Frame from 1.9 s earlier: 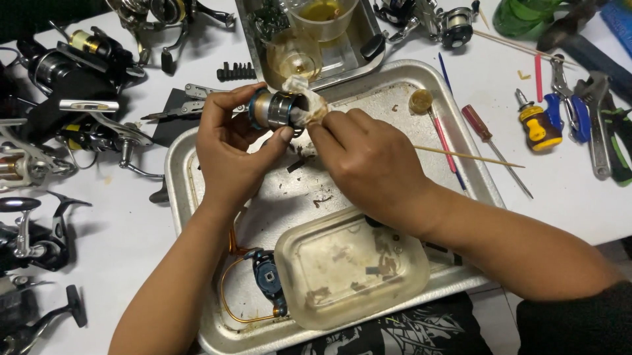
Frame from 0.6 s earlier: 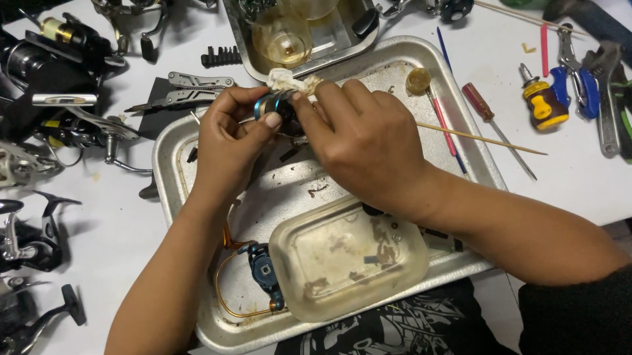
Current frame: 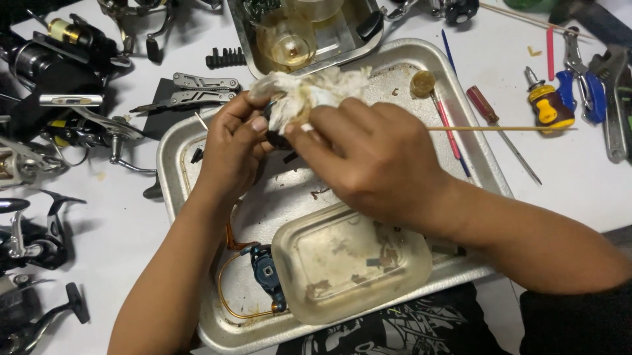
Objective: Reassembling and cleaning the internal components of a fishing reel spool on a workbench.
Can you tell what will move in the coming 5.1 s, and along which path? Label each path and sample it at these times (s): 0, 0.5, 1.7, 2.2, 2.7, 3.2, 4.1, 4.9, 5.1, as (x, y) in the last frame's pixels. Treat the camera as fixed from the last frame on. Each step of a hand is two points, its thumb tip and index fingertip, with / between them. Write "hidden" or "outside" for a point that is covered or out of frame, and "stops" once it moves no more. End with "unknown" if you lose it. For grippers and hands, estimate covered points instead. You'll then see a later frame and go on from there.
metal reel spool with blue trim: (276, 124) (281, 125) (288, 113) (288, 108) (273, 106) (275, 106) (281, 110) (274, 106) (270, 104)
stained white tissue: (308, 94) (317, 54) (314, 145) (311, 152) (295, 150) (296, 140) (307, 118) (304, 107) (300, 108)
wooden skewer: (459, 128) (521, 109) (448, 95) (449, 113) (431, 162) (433, 169) (450, 154) (441, 147) (447, 142)
left hand: (266, 122)/(272, 103) (257, 120)/(283, 96) (279, 119)/(278, 87) (287, 124)/(277, 89) (281, 138)/(252, 97) (279, 142)/(247, 100) (292, 137)/(258, 100) (289, 134)/(244, 98) (278, 129)/(243, 94)
right hand: (296, 127)/(299, 122) (355, 67)/(334, 68) (339, 120)/(307, 114) (320, 127)/(303, 117) (309, 138)/(288, 121) (306, 137)/(295, 120) (315, 119)/(317, 126) (316, 114)/(305, 106) (311, 113)/(306, 113)

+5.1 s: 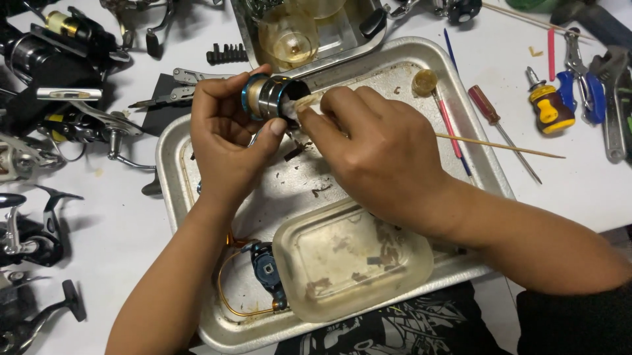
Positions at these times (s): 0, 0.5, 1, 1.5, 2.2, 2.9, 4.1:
metal reel spool with blue trim: (274, 99) (279, 103) (279, 101) (277, 105) (279, 107) (283, 108) (270, 105)
stained white tissue: (304, 103) (308, 100) (305, 102) (323, 94) (309, 105) (317, 105) outside
wooden skewer: (452, 138) (460, 121) (464, 123) (452, 131) (444, 142) (441, 149) hidden
left hand: (281, 124)/(246, 89) (285, 122)/(256, 89) (286, 119)/(257, 91) (282, 120)/(258, 91) (277, 117)/(266, 91) (289, 125)/(264, 95) (248, 107)/(255, 78)
right hand: (315, 108)/(310, 108) (306, 104)/(318, 114) (310, 101)/(318, 112) (310, 107)/(313, 110) (314, 120)/(311, 110) (323, 122)/(315, 108) outside

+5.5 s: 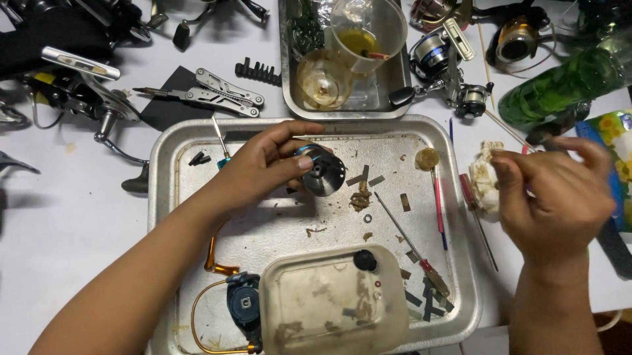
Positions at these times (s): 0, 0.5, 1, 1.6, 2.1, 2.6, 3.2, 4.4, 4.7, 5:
metal reel spool with blue trim: (321, 170) (319, 177) (320, 172) (319, 169) (320, 175) (301, 143) (292, 140) (297, 142) (294, 142) (300, 149)
stained white tissue: (485, 179) (486, 174) (486, 174) (486, 174) (486, 174) (504, 194) (526, 176) (467, 155) hidden hidden
left hand: (309, 161)/(323, 133) (309, 166)/(327, 135) (311, 176)/(325, 131) (319, 199)/(322, 141) (328, 201)/(323, 151) (303, 169)/(292, 114) (279, 154)/(278, 102) (285, 146)/(301, 109) (283, 144)/(300, 112) (287, 146)/(308, 120)
right hand: (494, 153)/(500, 160) (412, 172)/(414, 171) (421, 175)/(416, 180) (350, 207)/(346, 196) (331, 237)/(327, 214) (513, 185)/(507, 175) (569, 184)/(569, 176) (442, 179)/(436, 172) (378, 181)/(403, 191) (321, 190)/(330, 123)

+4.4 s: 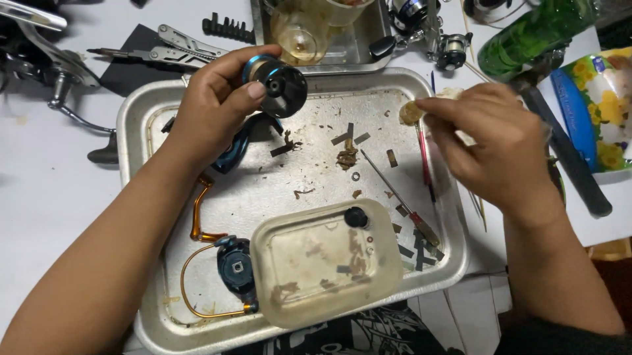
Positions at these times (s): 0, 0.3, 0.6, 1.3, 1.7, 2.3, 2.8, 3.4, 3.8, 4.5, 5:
metal reel spool with blue trim: (275, 86) (271, 86) (278, 94) (349, 89) (365, 102) (338, 109) (332, 94) (352, 70) (212, 139) (115, 197) (102, 132)
stained white tissue: (449, 97) hidden hidden hidden (454, 119) stops
blue reel body with shaft: (237, 148) (237, 148) (237, 148) (237, 148) (237, 148) (237, 148) (237, 148) (237, 148) (237, 148) (219, 149) (242, 150)
left hand: (263, 87)/(277, 52) (261, 85)/(276, 54) (265, 87)/(285, 63) (283, 96)/(281, 47) (270, 93)/(278, 113) (312, 140)/(317, 113) (302, 128)/(318, 97) (218, 79)/(217, 5) (215, 170)/(189, 95) (142, 208)/(123, 168) (131, 139)/(107, 101)
right hand: (426, 115)/(420, 107) (362, 123)/(388, 131) (305, 130)/(309, 48) (382, 86)/(354, 68) (391, 71)/(357, 98) (368, 97)/(349, 99) (350, 122)/(352, 75) (384, 95)/(372, 50) (256, 148)/(241, 97) (255, 133)/(237, 128) (279, 135)/(268, 123)

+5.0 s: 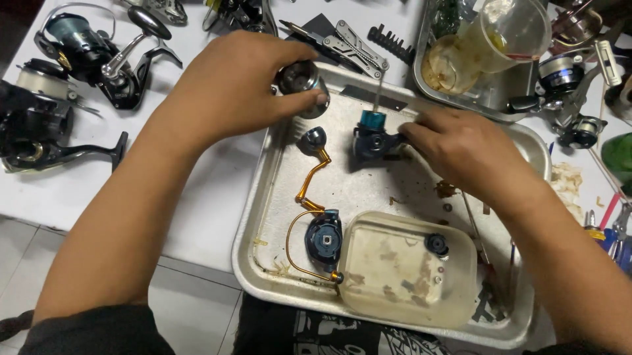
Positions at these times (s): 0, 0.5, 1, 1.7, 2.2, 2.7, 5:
metal reel spool with blue trim: (301, 87) (359, 103) stops
blue reel body with shaft: (374, 143) (450, 164) (441, 153) (457, 130) (440, 134) (427, 113) (416, 90)
left hand: (319, 100)/(311, 64) (365, 122)/(347, 100) (397, 124)/(404, 75) (477, 146)/(478, 130) (455, 155)/(471, 120) (435, 119)/(449, 95) (427, 86)/(416, 82)
right hand: (416, 143)/(408, 129) (491, 172)/(490, 162) (477, 159)/(479, 148) (500, 152)/(495, 136) (505, 142)/(511, 120) (497, 142)/(510, 112) (484, 193)/(488, 165)

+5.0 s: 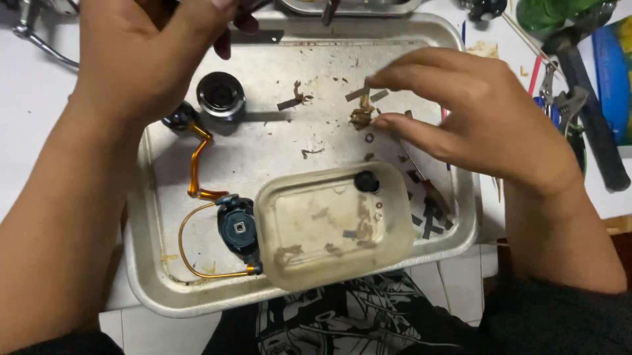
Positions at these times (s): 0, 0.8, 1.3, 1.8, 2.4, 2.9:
blue reel body with shaft: (243, 15) (286, 74) (238, 51) (208, 38) (252, 69) (249, 68)
round black drag knob: (366, 181) (366, 193) (406, 159) (253, 146) (269, 147) (269, 147)
left hand: (246, 3)/(236, 2) (309, 92)/(302, 54) (273, 71)/(258, 26) (240, 50)/(232, 13) (286, 87)/(279, 41) (281, 85)/(277, 57)
right hand: (377, 121)/(373, 85) (364, 199)/(369, 182) (417, 154)/(403, 150) (258, 145)/(267, 131) (386, 190)/(388, 175) (370, 191)/(377, 189)

